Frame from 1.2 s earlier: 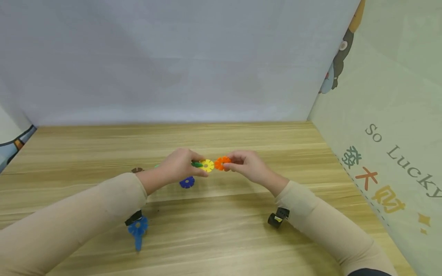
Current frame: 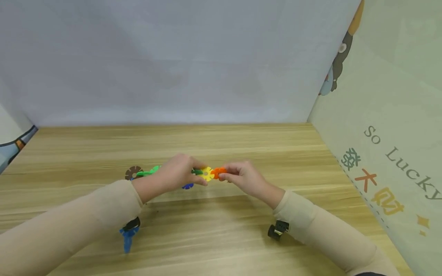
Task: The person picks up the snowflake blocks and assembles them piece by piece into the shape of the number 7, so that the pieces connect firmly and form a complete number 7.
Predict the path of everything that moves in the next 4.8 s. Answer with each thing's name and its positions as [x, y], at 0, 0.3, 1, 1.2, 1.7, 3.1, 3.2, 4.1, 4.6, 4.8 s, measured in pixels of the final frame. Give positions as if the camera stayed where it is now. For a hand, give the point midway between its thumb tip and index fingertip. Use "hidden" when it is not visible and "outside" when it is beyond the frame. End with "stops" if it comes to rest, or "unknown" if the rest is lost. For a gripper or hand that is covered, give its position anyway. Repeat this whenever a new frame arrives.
multicolored snowflake block chain: [155, 170] [155, 170] [148, 171] [145, 164] [144, 157] [146, 158] [144, 157] [145, 167] [153, 164] [155, 164]
orange snowflake block: [219, 172] [218, 174] [209, 166] [204, 162] [200, 164] [207, 178] [203, 177] [208, 180] [214, 176] [216, 174]
dark blue snowflake block: [188, 186] [188, 186] [188, 186] [188, 186] [188, 186] [218, 188] [218, 185] [220, 182] [228, 180] [229, 179]
left hand: [207, 174] [206, 175] [203, 171] [198, 165] [192, 163] [205, 168] [203, 168] [205, 173] [210, 169] [212, 169]
right hand: [215, 174] [215, 176] [207, 169] [202, 171] [200, 190] [209, 178] [211, 179] [215, 182] [219, 177] [218, 175]

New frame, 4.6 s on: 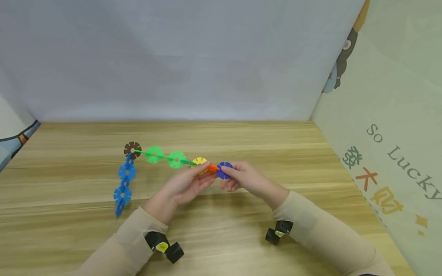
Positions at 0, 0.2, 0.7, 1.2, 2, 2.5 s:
multicolored snowflake block chain: [154, 155] [156, 155] [165, 146] [187, 135] [220, 147] [226, 151]
orange snowflake block: [213, 169] [215, 167] [221, 168] [223, 182] [226, 200] [229, 201]
dark blue snowflake block: [224, 170] [226, 170] [231, 174] [227, 191] [223, 210] [227, 213]
left hand: [209, 162] [211, 162] [220, 163] [223, 174] [226, 191] [228, 191]
right hand: [218, 170] [217, 169] [222, 171] [229, 161] [221, 159] [226, 163]

